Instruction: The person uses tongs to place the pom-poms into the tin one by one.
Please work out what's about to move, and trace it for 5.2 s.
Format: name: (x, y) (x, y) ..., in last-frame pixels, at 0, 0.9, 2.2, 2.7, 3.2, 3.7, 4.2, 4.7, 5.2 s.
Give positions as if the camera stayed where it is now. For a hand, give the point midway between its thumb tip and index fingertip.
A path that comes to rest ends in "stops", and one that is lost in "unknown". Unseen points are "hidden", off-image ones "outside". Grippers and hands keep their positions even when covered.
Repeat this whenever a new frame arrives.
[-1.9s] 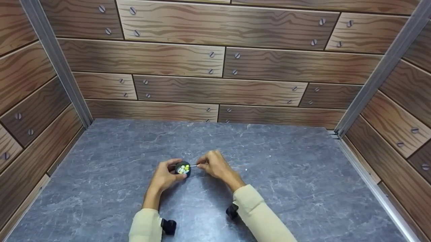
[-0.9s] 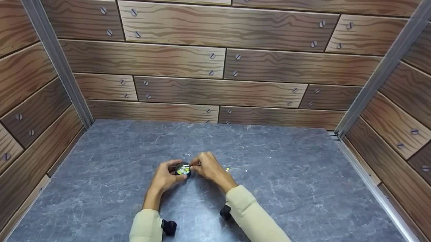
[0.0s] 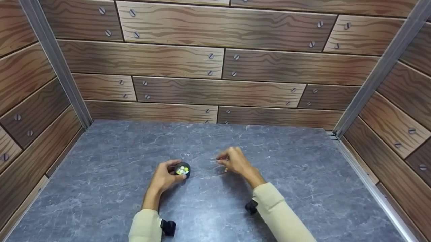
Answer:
small metal tongs: (216, 160) (233, 168) (231, 169) (228, 167) (219, 165) (212, 165) (197, 166) (193, 167) (193, 167)
white pom-pom: (226, 171) (226, 171) (222, 171) (220, 168) (211, 166) (203, 166) (189, 166) (185, 168) (185, 169)
right hand: (224, 163) (241, 169) (239, 171) (237, 169) (229, 166) (221, 167) (207, 166) (204, 167) (203, 168)

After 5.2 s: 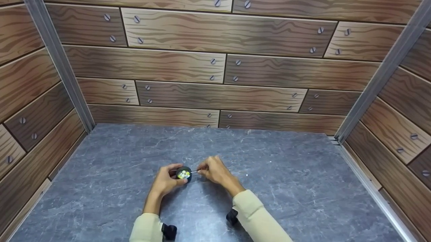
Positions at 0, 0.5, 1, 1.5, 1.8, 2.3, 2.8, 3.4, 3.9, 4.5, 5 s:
small metal tongs: (195, 171) (204, 167) (215, 166) (217, 167) (222, 167) (230, 168) (235, 170) (235, 173) (235, 173) (233, 169) (227, 166)
yellow pom-pom: (228, 173) (228, 173) (228, 173) (228, 173) (228, 173) (228, 173) (228, 173) (228, 173) (227, 173) (225, 169) (219, 167)
right hand: (205, 172) (213, 168) (223, 169) (226, 169) (231, 168) (238, 169) (243, 173) (243, 174) (243, 175) (242, 171) (236, 169)

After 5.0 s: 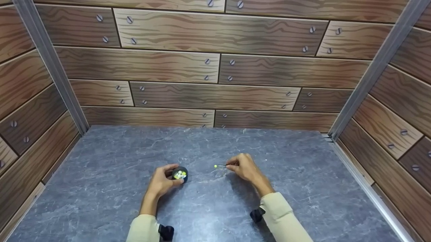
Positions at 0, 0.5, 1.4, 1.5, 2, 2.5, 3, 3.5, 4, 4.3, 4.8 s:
small metal tongs: (223, 165) (213, 166) (199, 168) (197, 168) (189, 170) (187, 170) (185, 170) (186, 170) (195, 169) (213, 166) (241, 166)
yellow pom-pom: (215, 166) (205, 167) (191, 169) (189, 169) (181, 171) (179, 172) (177, 173) hidden hidden hidden hidden
right hand: (232, 168) (222, 168) (208, 169) (206, 169) (199, 171) (196, 171) (194, 171) (195, 172) (205, 171) (222, 169) (249, 169)

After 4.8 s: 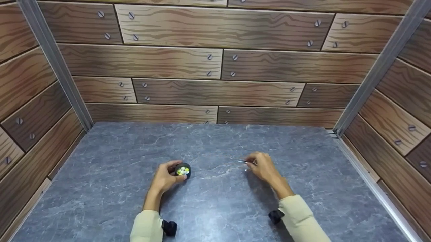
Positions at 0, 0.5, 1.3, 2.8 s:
small metal tongs: (244, 162) (257, 164) (263, 166) (262, 166)
right hand: (252, 165) (266, 168) (272, 170) (270, 168)

